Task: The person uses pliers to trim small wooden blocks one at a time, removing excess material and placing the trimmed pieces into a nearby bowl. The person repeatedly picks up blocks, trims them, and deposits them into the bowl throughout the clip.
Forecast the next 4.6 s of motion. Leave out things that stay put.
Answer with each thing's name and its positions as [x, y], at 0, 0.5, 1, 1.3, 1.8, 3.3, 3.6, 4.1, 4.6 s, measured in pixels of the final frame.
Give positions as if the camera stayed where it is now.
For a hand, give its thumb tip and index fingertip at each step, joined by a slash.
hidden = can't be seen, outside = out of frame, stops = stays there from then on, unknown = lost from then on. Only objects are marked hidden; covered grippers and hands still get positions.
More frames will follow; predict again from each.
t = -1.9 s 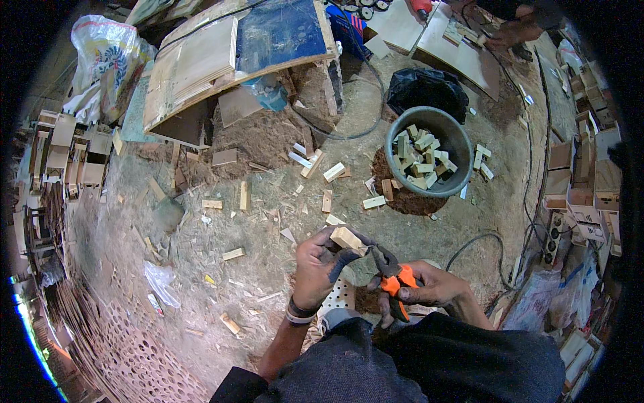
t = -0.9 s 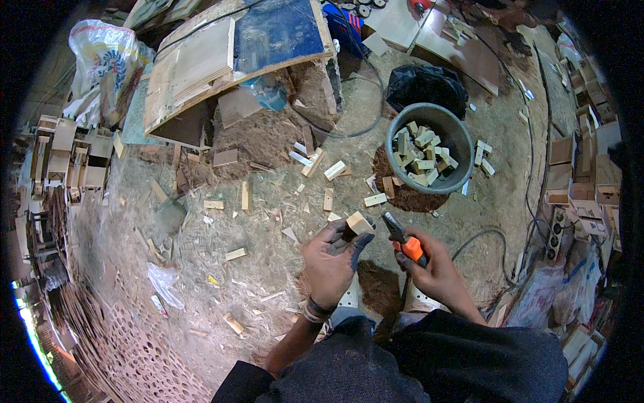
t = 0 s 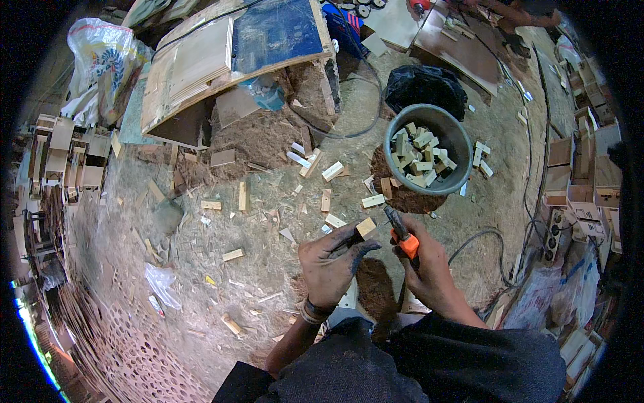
orange-handled pliers: [404, 238] [418, 229] [431, 227] [402, 238] [426, 224] [488, 203] [472, 208] [399, 247] [414, 237]
small wooden block: [326, 200] [326, 200] [326, 200] [326, 200] [326, 200] hidden [332, 201] [354, 217] [347, 212]
left hand: [369, 244]/[362, 224] [373, 242]/[363, 217] [373, 240]/[362, 218] [373, 240]/[364, 218] [378, 240]/[371, 219] [334, 202]/[325, 185] [333, 205]/[328, 187] [356, 221]/[354, 199] [332, 209]/[350, 203]
right hand: [402, 254]/[400, 220] [406, 244]/[411, 216] [419, 241]/[421, 203] [416, 241]/[404, 213] [424, 229]/[422, 194] [477, 208]/[482, 195] [458, 217]/[464, 201] [397, 266]/[393, 241] [408, 255]/[403, 236]

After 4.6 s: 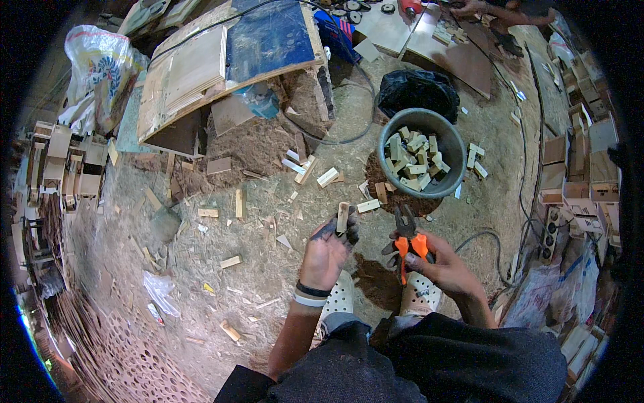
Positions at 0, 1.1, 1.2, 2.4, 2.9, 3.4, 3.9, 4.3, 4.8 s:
orange-handled pliers: [410, 241] [398, 271] [398, 272] [404, 240] [404, 237] [400, 226] [431, 214] [410, 221] [438, 223]
small wooden block: [342, 218] [355, 232] [355, 232] [351, 226] [373, 235] [364, 216] [368, 217] [378, 223] [380, 224]
left hand: [328, 215]/[345, 208] [338, 221]/[359, 238] [337, 221]/[363, 234] [330, 223]/[362, 224] [351, 228]/[386, 233] [368, 223]/[363, 206] [365, 222]/[362, 200] [372, 229]/[367, 201] [374, 229]/[372, 205]
right hand: [404, 259]/[399, 240] [400, 291]/[377, 277] [400, 292]/[377, 278] [397, 257]/[396, 217] [399, 252]/[400, 214] [416, 234]/[408, 193] [432, 227]/[432, 182] [426, 225]/[406, 192] [430, 220]/[432, 185]

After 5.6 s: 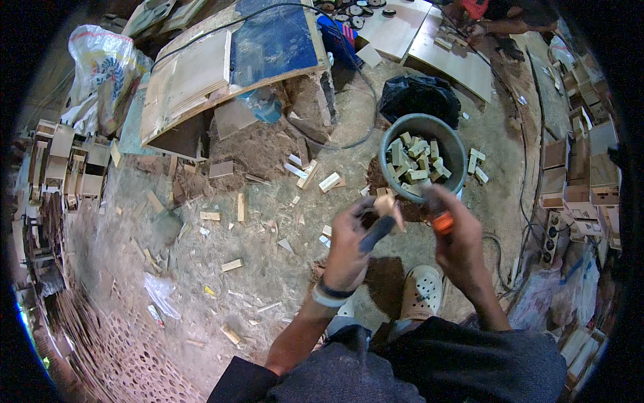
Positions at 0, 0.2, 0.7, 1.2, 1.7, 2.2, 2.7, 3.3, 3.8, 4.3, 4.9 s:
orange-handled pliers: [440, 216] [485, 185] [455, 204] [404, 249] [402, 270] [406, 272] [405, 248] [403, 249] [409, 235] [431, 220] [446, 231]
small wooden block: hidden hidden [369, 210] [357, 231] [368, 241] [369, 241] [369, 235] [365, 219] [379, 231] [374, 228] [382, 232]
left hand: [396, 219]/[392, 198] [412, 162]/[395, 140] [370, 214]/[369, 198] [354, 221]/[369, 217] [363, 237]/[376, 229] [362, 233]/[378, 228] [372, 233]/[376, 221] [374, 228]/[369, 210] [383, 240]/[380, 218] [385, 235]/[379, 208] [381, 239]/[372, 214]
right hand: [437, 221]/[430, 188] [468, 196]/[478, 164] [446, 210]/[441, 205] [403, 262]/[395, 256] [403, 286]/[389, 278] [407, 292]/[390, 282] [399, 266]/[398, 243] [404, 258]/[402, 230] [405, 248]/[407, 219] [416, 239]/[425, 204] [430, 241]/[437, 203]

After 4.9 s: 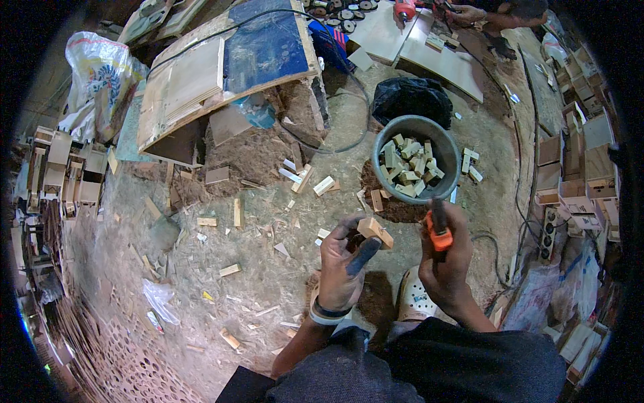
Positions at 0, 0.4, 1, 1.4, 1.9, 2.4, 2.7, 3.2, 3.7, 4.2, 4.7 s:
orange-handled pliers: [440, 230] [442, 220] [407, 241] [427, 231] [469, 203] [439, 213] [421, 225] [396, 272] [399, 272] [413, 259] [401, 269]
small wooden block: [375, 233] [377, 236] [379, 240] [388, 242] hidden hidden hidden hidden hidden hidden hidden
small wooden block: [324, 185] [324, 185] [324, 185] [324, 185] [324, 185] [331, 185] [345, 198] [365, 219] [364, 226] [347, 226] [356, 229]
left hand: [374, 240]/[366, 216] [370, 240]/[370, 220] [378, 246]/[382, 229] [382, 249]/[385, 227] [360, 184]/[359, 169] [344, 194]/[334, 184] [353, 207]/[346, 188] [370, 229]/[373, 214] [374, 234]/[373, 218] [361, 232]/[356, 216] [372, 237]/[366, 220]
right hand: [424, 241]/[429, 203] [421, 240]/[430, 203] [414, 242]/[409, 217] [425, 238]/[424, 207] [459, 210]/[465, 193] [431, 221]/[434, 204] [410, 239]/[416, 216] [394, 290]/[381, 262] [400, 289]/[384, 260] [409, 277]/[391, 254] [402, 294]/[378, 268]

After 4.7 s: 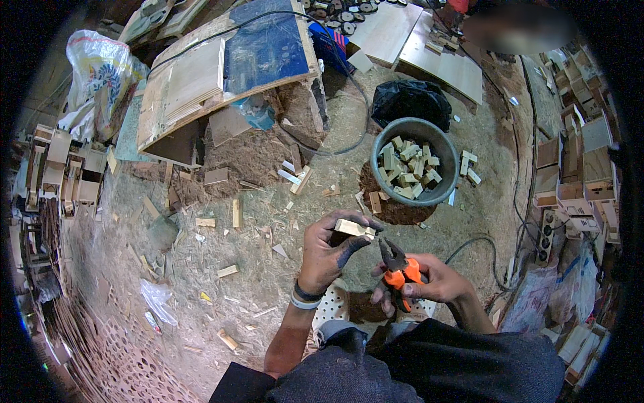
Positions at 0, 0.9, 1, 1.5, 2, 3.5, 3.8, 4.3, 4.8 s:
orange-handled pliers: [399, 270] [409, 243] [408, 244] [409, 244] [403, 236] [441, 231] [437, 233] [458, 223] [412, 248]
small wooden block: [355, 230] [364, 225] [364, 230] [355, 224] [366, 229] [367, 236] [375, 239] [373, 239] [378, 236]
left hand: [370, 239]/[365, 221] [374, 233]/[366, 218] [373, 237]/[366, 222] [365, 233]/[360, 216] [377, 240]/[369, 220] [378, 248]/[367, 226] [386, 251]/[377, 230] [384, 252]/[375, 229] [389, 251]/[380, 227]
right hand: [400, 295]/[376, 269] [401, 254]/[399, 234] [403, 254]/[401, 233] [406, 252]/[402, 223] [403, 245]/[403, 215] [426, 238]/[434, 202] [427, 235]/[429, 204] [444, 229]/[451, 193] [419, 247]/[408, 222]

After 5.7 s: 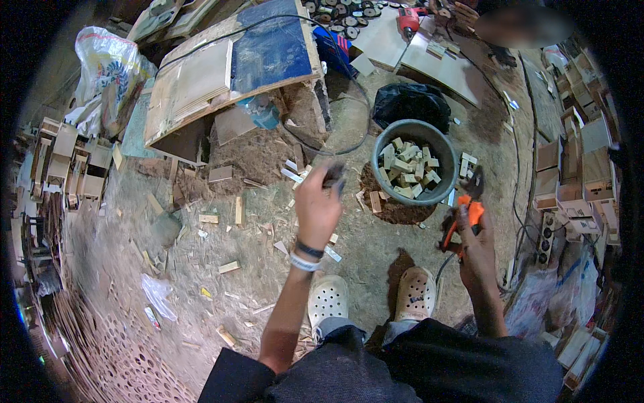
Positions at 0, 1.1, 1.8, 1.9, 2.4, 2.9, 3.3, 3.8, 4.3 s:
orange-handled pliers: [469, 209] [413, 239] [397, 254] [396, 254] [392, 263] [394, 274] [395, 274] [413, 239] [410, 240]
small wooden block: [333, 238] [326, 240] [333, 231] [334, 229] [341, 219] [351, 222] [350, 221] [366, 215] [353, 213]
left hand: [343, 189]/[335, 167] [324, 232]/[340, 243] [338, 248]/[329, 235] [339, 249]/[332, 237] [337, 218]/[360, 222] [346, 219]/[372, 229] [345, 219]/[373, 226] [377, 228]/[379, 224] [366, 231]/[367, 217]
right hand: [465, 208]/[465, 199] [404, 249]/[407, 232] [391, 268]/[393, 256] [390, 268]/[391, 255] [390, 278]/[383, 262] [393, 289]/[381, 276] [399, 289]/[379, 281] [413, 252]/[410, 224] [409, 258]/[405, 236]

